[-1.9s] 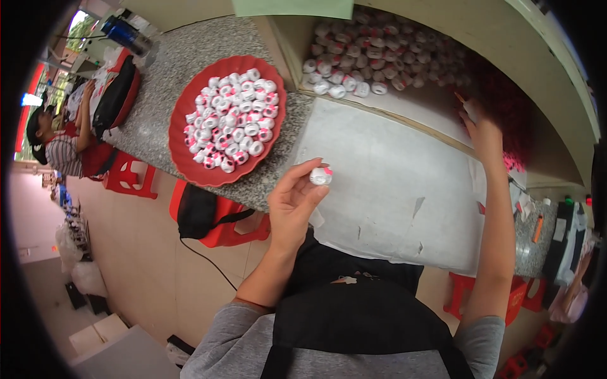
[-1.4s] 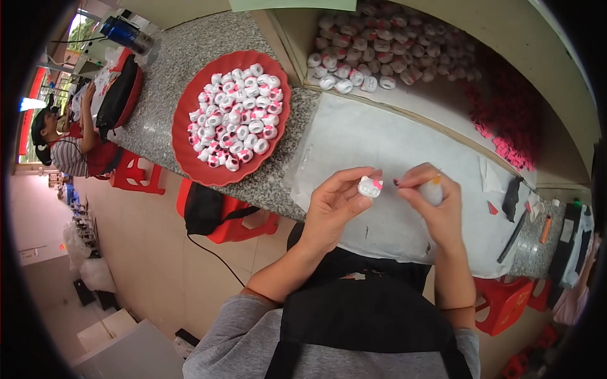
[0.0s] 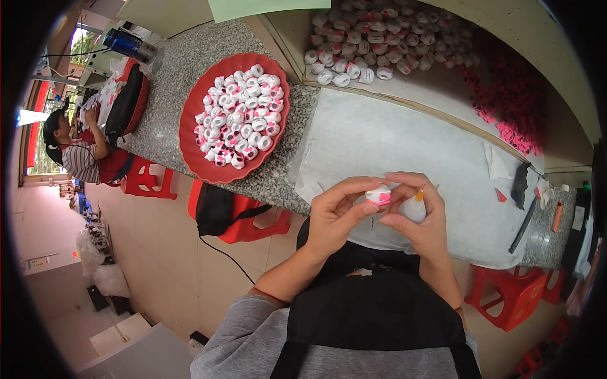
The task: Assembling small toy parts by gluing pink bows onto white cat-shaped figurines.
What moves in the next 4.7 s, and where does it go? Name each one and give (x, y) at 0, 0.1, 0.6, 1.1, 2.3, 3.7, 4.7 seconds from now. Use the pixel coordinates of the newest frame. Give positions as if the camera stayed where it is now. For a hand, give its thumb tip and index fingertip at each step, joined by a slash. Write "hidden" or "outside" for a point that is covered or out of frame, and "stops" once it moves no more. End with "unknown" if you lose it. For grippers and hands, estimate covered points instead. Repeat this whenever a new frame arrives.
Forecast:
glue bottle with orange needle tip: (413, 208) (409, 205) (407, 197) (416, 199) (459, 204) (454, 236) (434, 256)
white cat figurine: (378, 196) (378, 200) (378, 198) (385, 194) (226, 165) stops
left hand: (373, 209)/(377, 184) (371, 212)/(376, 189) (368, 205)/(376, 186) (376, 202)/(381, 180) (396, 72)/(410, 61) (376, 200)/(379, 168) (380, 209)/(384, 177)
right hand: (382, 215)/(391, 185) (379, 215)/(385, 187) (377, 207)/(382, 190) (385, 205)/(387, 184) (438, 203)/(439, 183) (438, 251)/(476, 229) (418, 265)/(454, 255)

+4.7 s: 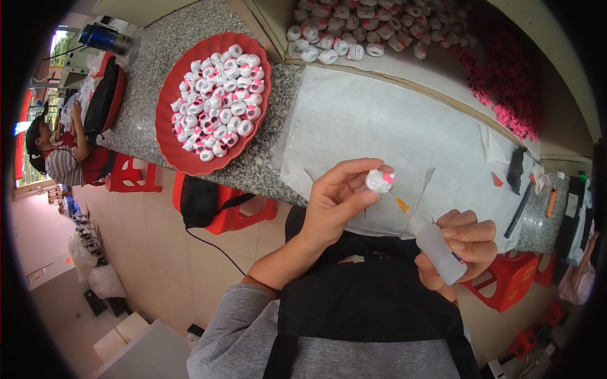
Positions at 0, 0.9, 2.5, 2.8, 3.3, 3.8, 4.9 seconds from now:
glue bottle with orange needle tip: (435, 248) (427, 247) (466, 75) (454, 74) (462, 164) (423, 190) (409, 192)
white cat figurine: (379, 181) (383, 183) (332, 152) (329, 154) (346, 153) (371, 178) (375, 193)
small pink and black toy part: hidden hidden hidden hidden (422, 152) (374, 185) (377, 199)
left hand: (375, 196)/(378, 161) (382, 201)/(389, 171) (335, 167)/(325, 134) (333, 170)/(323, 137) (348, 171)/(339, 136) (364, 189)/(371, 166) (368, 203)/(372, 187)
right hand: (418, 257)/(457, 247) (406, 274)/(450, 246) (455, 73)/(455, 66) (444, 74)/(455, 65) (431, 160)/(432, 154) (384, 189)/(389, 182) (372, 204)/(377, 181)

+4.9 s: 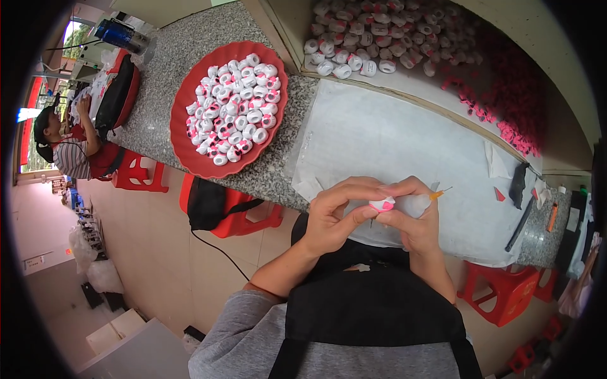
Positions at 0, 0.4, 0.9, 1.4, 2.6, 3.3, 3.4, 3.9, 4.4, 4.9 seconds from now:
glue bottle with orange needle tip: (414, 204) (414, 205) (413, 208) (415, 205) (417, 203) (447, 213) (450, 211) (438, 189) (463, 199) (435, 245)
white cat figurine: (382, 204) (382, 205) (382, 199) (385, 196) (331, 159) hidden hidden hidden hidden hidden
white cat figurine: (429, 68) (429, 68) (429, 68) (429, 68) hidden hidden (428, 72) (377, 159) (366, 176) (379, 184)
small pink and black toy part: (384, 209) (384, 212) (384, 205) (387, 203) (333, 164) hidden hidden hidden hidden hidden
left hand: (376, 213)/(380, 198) (373, 215)/(378, 200) (373, 210)/(383, 186) (375, 207)/(383, 185) (329, 168)/(325, 147) (432, 72)/(443, 65) (433, 83)/(436, 67) (362, 159)/(377, 139) (363, 188)/(365, 164) (374, 199)/(374, 165)
right hand: (379, 214)/(385, 192) (380, 216)/(386, 194) (383, 209)/(384, 186) (386, 205)/(386, 182) (388, 201)/(395, 164) (445, 225)/(449, 191) (449, 223)/(450, 195) (437, 201)/(436, 163) (456, 207)/(469, 189) (407, 259)/(447, 239)

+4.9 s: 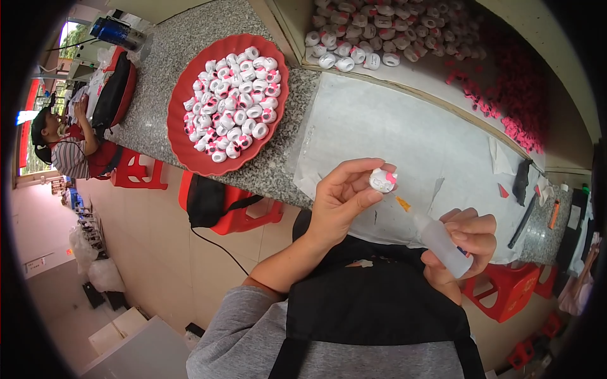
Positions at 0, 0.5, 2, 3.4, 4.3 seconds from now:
glue bottle with orange needle tip: (442, 244) (438, 244) (434, 245) (435, 174) (426, 190)
white cat figurine: (383, 180) (385, 182) (385, 184) (362, 166) (379, 183)
small pink and black toy part: hidden hidden hidden (398, 167) (380, 191)
left hand: (379, 196)/(379, 161) (381, 197)/(381, 165) (384, 200)/(387, 173) (362, 182)/(360, 149) (372, 190)/(378, 173)
right hand: (414, 259)/(454, 238) (408, 255)/(448, 242) (407, 254)/(445, 239) (405, 173)/(410, 164) (393, 193)/(398, 189)

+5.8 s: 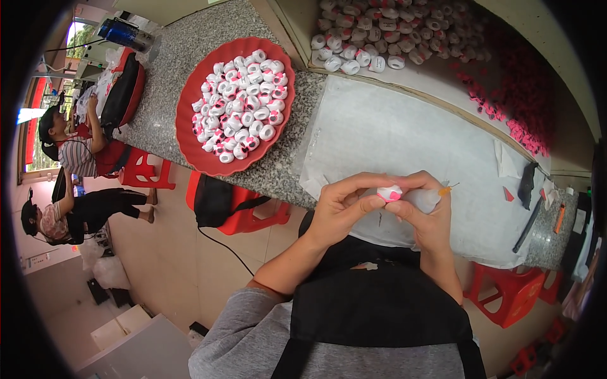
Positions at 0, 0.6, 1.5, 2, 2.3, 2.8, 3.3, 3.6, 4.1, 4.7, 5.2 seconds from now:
glue bottle with orange needle tip: (423, 199) (423, 198) (412, 195) (529, 193) (554, 213) (451, 200) (414, 189) (412, 192) (446, 184) (427, 228) (434, 215)
white cat figurine: (390, 193) (388, 188) (381, 185) (375, 170) (367, 170) (387, 182) (376, 181) (374, 184) (353, 180) (371, 186) (373, 186)
small pink and black toy part: (392, 200) (389, 194) (380, 192) (380, 177) (372, 177) (391, 190) (377, 189) (377, 192) (357, 188) (368, 192) (377, 195)
white tissue scrap: (506, 160) (506, 160) (506, 160) (506, 160) (506, 160) (506, 160) (506, 160) (506, 160) (506, 160) (387, 195) (397, 189)
left hand: (381, 203)/(390, 183) (380, 199)/(389, 175) (374, 197)/(377, 175) (367, 178)/(368, 156) (363, 182)/(363, 157) (380, 195)/(382, 171) (369, 195)/(374, 171) (367, 196)/(369, 174) (359, 190)/(356, 170) (372, 199)/(370, 173) (371, 199)/(372, 177)
right hand: (391, 203)/(394, 181) (393, 199)/(393, 176) (386, 196)/(385, 178) (516, 175)/(519, 164) (548, 196)/(549, 191) (425, 197)/(428, 167) (383, 192)/(382, 168) (380, 194)/(379, 173) (421, 177)/(424, 158) (407, 201)/(410, 194) (403, 197)/(408, 191)

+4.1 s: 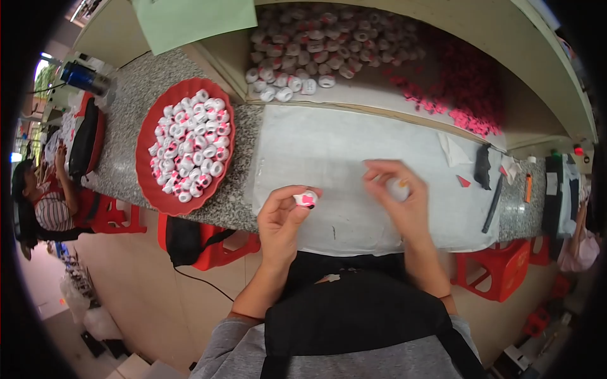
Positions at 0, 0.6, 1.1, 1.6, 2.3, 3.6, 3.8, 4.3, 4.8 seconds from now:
glue bottle with orange needle tip: (398, 188) (382, 233) (387, 220) (443, 202) (451, 206) (445, 198) stops
white cat figurine: (305, 199) (323, 202) (325, 202) (322, 197) (324, 194) (328, 201) (244, 188) hidden hidden
small pink and black toy part: (310, 206) (321, 208) (331, 210) (325, 204) hidden hidden hidden hidden hidden
white tissue scrap: (453, 150) (338, 210) (347, 201) (413, 181) (456, 163) stops
left hand: (312, 208)/(308, 189) (326, 214)/(321, 190) (325, 215)/(323, 193) (322, 207)/(322, 184) (320, 195)/(331, 183) (338, 211)/(339, 193) (253, 194)/(248, 177) (193, 180)/(167, 157) (161, 195)/(126, 194)
right hand: (373, 185)/(372, 167) (359, 211)/(359, 204) (355, 208)/(358, 202) (418, 189)/(424, 184) (435, 197)/(439, 185) (428, 187)/(431, 178) stops

